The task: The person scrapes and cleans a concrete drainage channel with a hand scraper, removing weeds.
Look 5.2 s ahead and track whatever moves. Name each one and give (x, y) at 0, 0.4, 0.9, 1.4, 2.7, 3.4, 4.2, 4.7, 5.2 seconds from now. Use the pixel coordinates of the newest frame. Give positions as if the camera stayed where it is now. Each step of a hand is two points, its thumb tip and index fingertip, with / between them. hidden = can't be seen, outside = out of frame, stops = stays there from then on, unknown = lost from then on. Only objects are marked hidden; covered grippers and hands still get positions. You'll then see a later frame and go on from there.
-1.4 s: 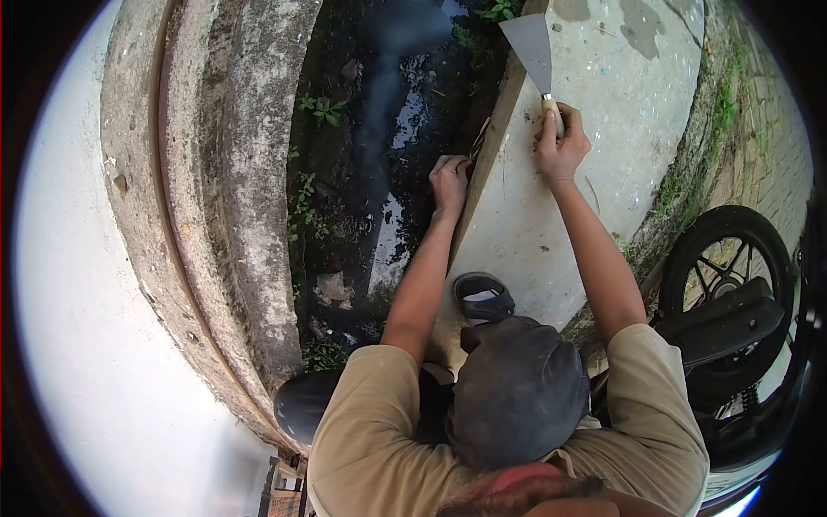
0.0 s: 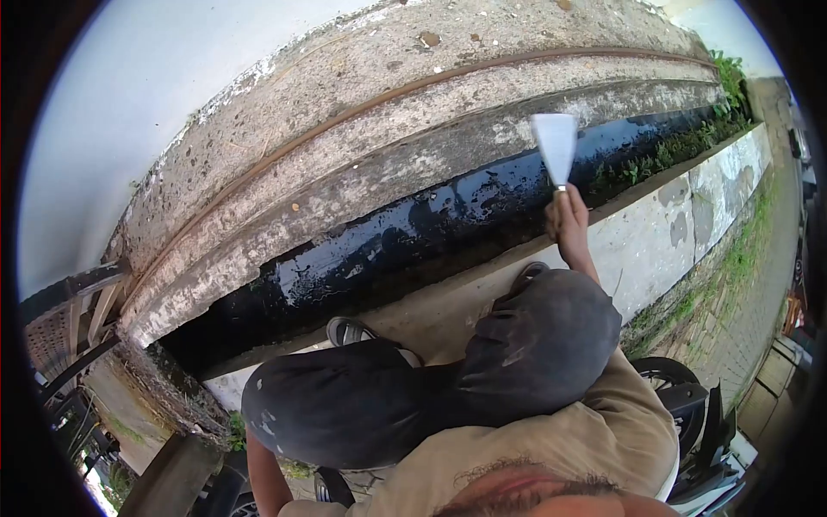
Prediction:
metal hand scraper with pale wooden handle: (558, 168) (484, 194) (419, 231) (348, 278) (282, 268) (259, 265) (284, 243) (298, 258) (310, 259)
left hand: (273, 399)/(269, 389) (264, 291)/(252, 269) (270, 281)/(261, 261) (202, 344)/(198, 344) (244, 280)/(245, 261) (252, 272)/(247, 260) (248, 255)/(257, 238) (261, 265)/(277, 249) (277, 265)/(285, 252)
right hand: (557, 197)/(545, 193) (489, 225)/(482, 216) (433, 244)/(431, 253) (355, 280)/(372, 278) (211, 271)/(201, 267) (190, 243)/(190, 235) (189, 242)/(190, 235) (189, 242)/(190, 236) (201, 265)/(198, 258)

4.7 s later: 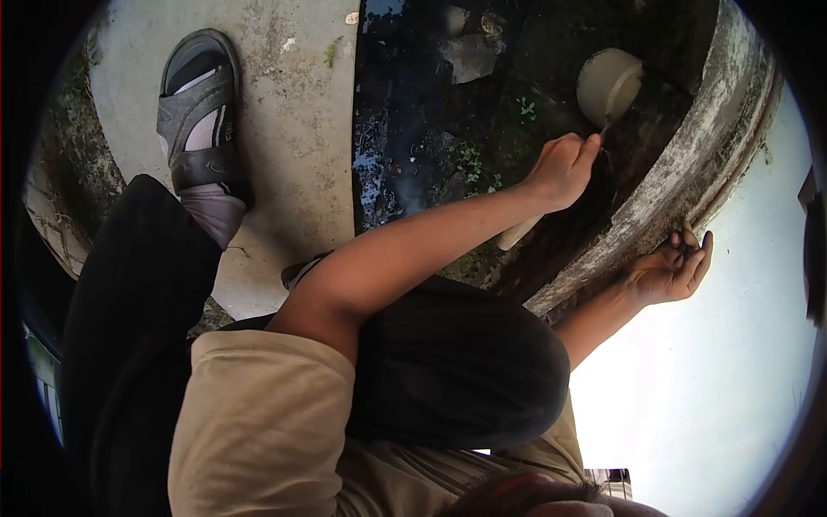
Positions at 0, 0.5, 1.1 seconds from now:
metal hand scraper with pale wooden handle: (549, 196) (526, 174) (555, 128)
left hand: (595, 133)/(580, 169) (566, 134)/(558, 139) (602, 130)/(589, 123)
right hand: (705, 258)/(708, 233) (696, 261)/(702, 238) (669, 233)/(688, 231)

